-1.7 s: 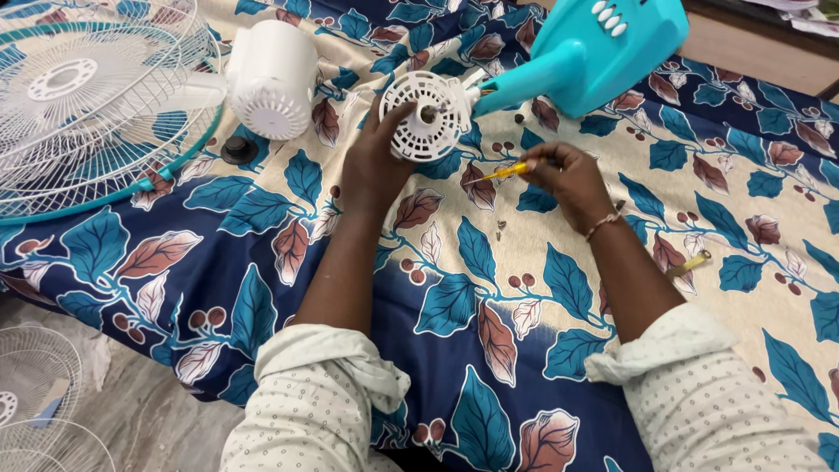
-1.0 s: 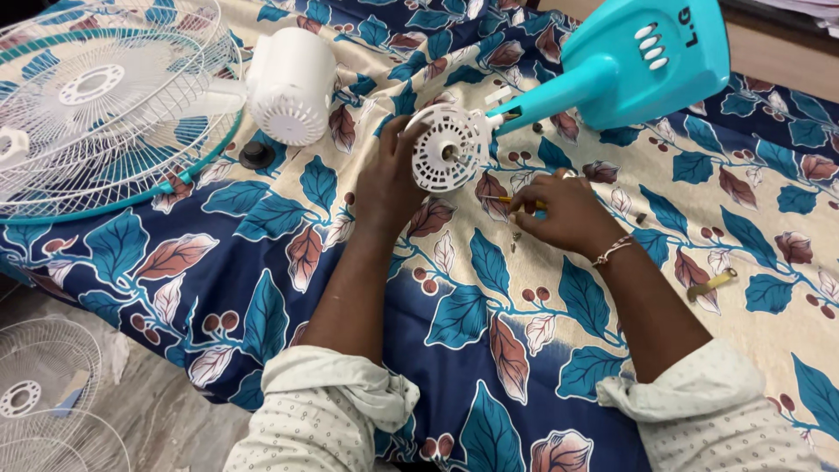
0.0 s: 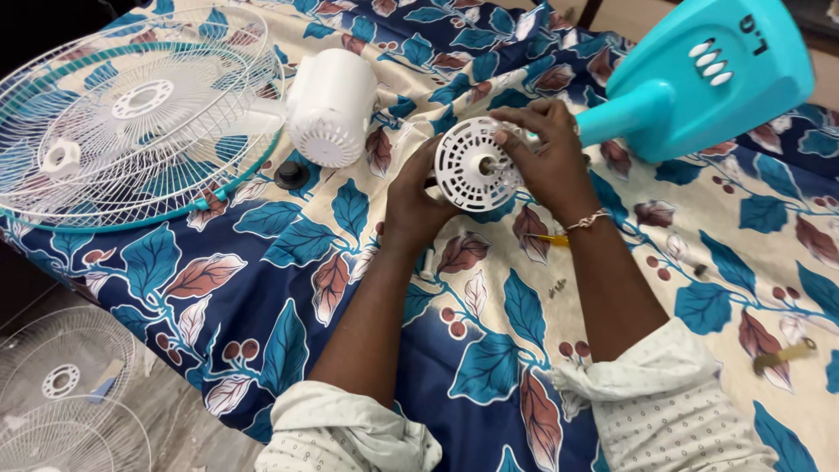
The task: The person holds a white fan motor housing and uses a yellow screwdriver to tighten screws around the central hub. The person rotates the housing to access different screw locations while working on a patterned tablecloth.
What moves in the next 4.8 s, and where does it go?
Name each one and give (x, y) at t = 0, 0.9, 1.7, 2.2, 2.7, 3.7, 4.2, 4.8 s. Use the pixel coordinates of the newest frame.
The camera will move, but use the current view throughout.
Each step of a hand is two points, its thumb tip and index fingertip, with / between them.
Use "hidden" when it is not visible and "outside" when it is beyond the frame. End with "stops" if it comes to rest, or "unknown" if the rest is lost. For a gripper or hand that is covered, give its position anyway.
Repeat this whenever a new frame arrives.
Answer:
small metal screw: (560, 283) (560, 283) (560, 283) (560, 283) (560, 283) (558, 282) (513, 166) hidden
left hand: (475, 200)/(450, 137) (468, 183)/(450, 123) (457, 148)/(451, 120) (468, 146)/(462, 134) stops
right hand: (495, 139)/(495, 115) (491, 125)/(491, 107) (488, 129)/(486, 114) (490, 132)/(487, 113) (521, 144)/(530, 111) (560, 272)/(564, 276) (522, 156)/(517, 149) (477, 136)/(478, 127)

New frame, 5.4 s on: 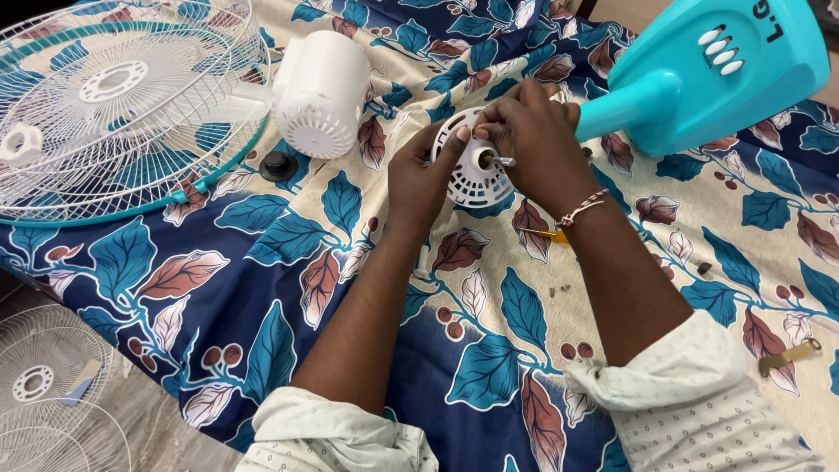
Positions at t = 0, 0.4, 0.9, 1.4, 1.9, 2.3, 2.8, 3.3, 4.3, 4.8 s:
yellow screwdriver: (553, 236) (553, 236) (553, 236) (553, 236) (553, 236) (594, 239) (539, 143) (532, 139) (527, 121) (520, 103)
right hand: (478, 134)/(487, 129) (473, 140)/(485, 126) (480, 134)/(489, 120) (485, 140)/(487, 126) (547, 239)/(557, 227) (563, 224)/(569, 210) (535, 158)/(526, 130) (533, 151)/(524, 134) (499, 132)/(523, 113) (496, 113)/(523, 94)

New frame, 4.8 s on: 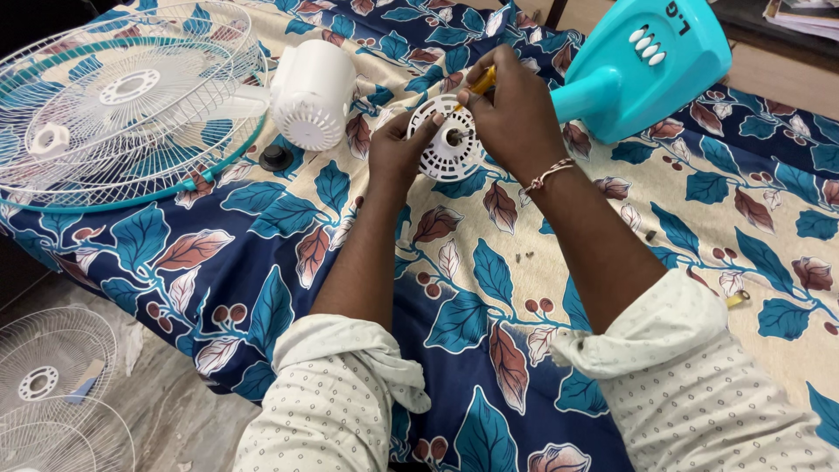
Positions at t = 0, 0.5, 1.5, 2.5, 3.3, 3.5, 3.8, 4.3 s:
yellow screwdriver: (478, 87) (477, 99) (467, 86) (462, 86) (467, 84) (475, 94) (489, 102) (488, 108)
left hand: (439, 122)/(432, 117) (436, 118)/(432, 118) (433, 115)/(431, 117) (431, 106)/(430, 112) stops
right hand: (459, 93)/(478, 77) (458, 104)/(476, 88) (459, 83)/(479, 33) (459, 85)/(464, 44) (458, 79)/(464, 47) (470, 93)/(480, 74) (488, 97)/(506, 86) (474, 101)/(492, 94)

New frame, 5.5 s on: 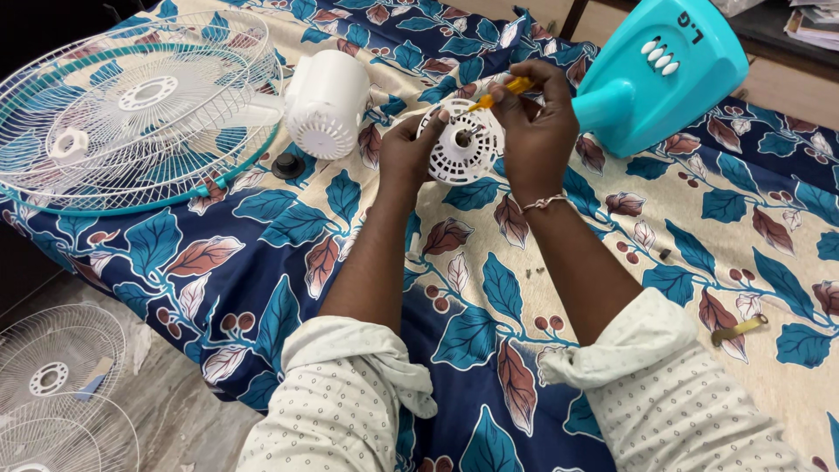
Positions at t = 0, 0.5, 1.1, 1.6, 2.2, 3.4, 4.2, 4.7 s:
yellow screwdriver: (497, 94) (497, 97) (492, 99) (487, 98) (477, 96) (488, 93) (481, 88) (493, 109)
right hand: (492, 85)/(513, 66) (496, 95)/(511, 72) (495, 96)/(508, 79) (481, 96)/(496, 68) (463, 108)/(480, 73) (487, 91)/(501, 51) (487, 79)/(499, 47) (484, 104)/(505, 81)

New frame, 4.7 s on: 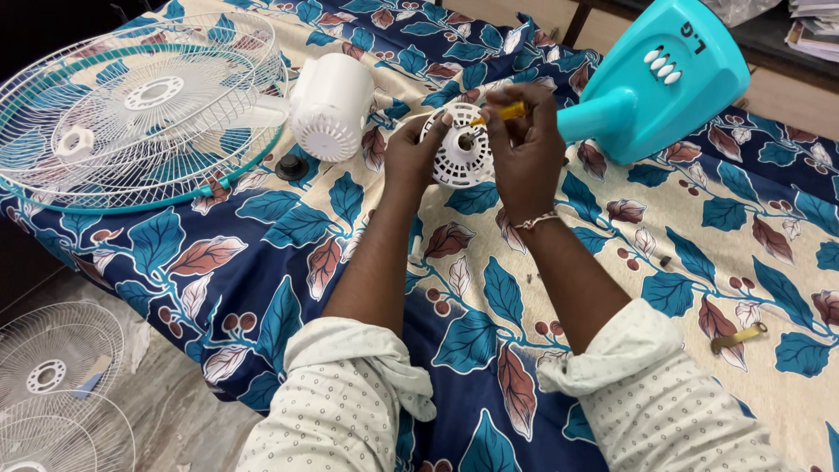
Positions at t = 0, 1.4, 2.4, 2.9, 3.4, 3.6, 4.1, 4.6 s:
yellow screwdriver: (496, 115) (481, 75) (480, 79) (490, 88) (481, 86) (491, 94) (490, 87) (488, 95)
left hand: (447, 120)/(443, 123) (448, 114)/(452, 96) stops
right hand: (486, 111)/(507, 88) (459, 92)/(478, 45) (480, 80)/(500, 36) (486, 85)/(509, 58) (483, 90)/(496, 59) (485, 84)/(510, 69) (491, 83)/(501, 59) (487, 98)/(510, 63)

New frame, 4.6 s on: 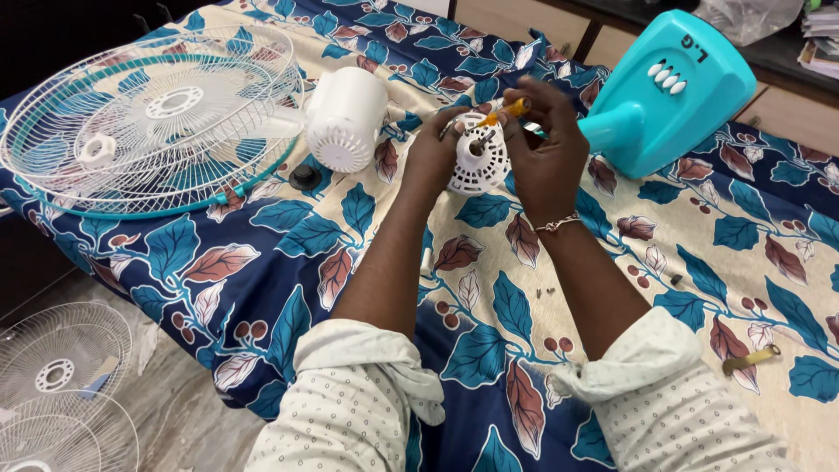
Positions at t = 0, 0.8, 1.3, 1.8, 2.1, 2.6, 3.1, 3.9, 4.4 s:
yellow screwdriver: (502, 114) (497, 97) (496, 104) (503, 97) (492, 109) (504, 105) (496, 104) (502, 99) (493, 99)
right hand: (501, 117)/(524, 84) (477, 107)/(499, 71) (495, 106)/(497, 68) (499, 102)/(514, 61) (482, 116)/(493, 85) (504, 100)/(516, 63) (494, 103)/(504, 73) (486, 111)/(505, 73) (485, 94)/(497, 62)

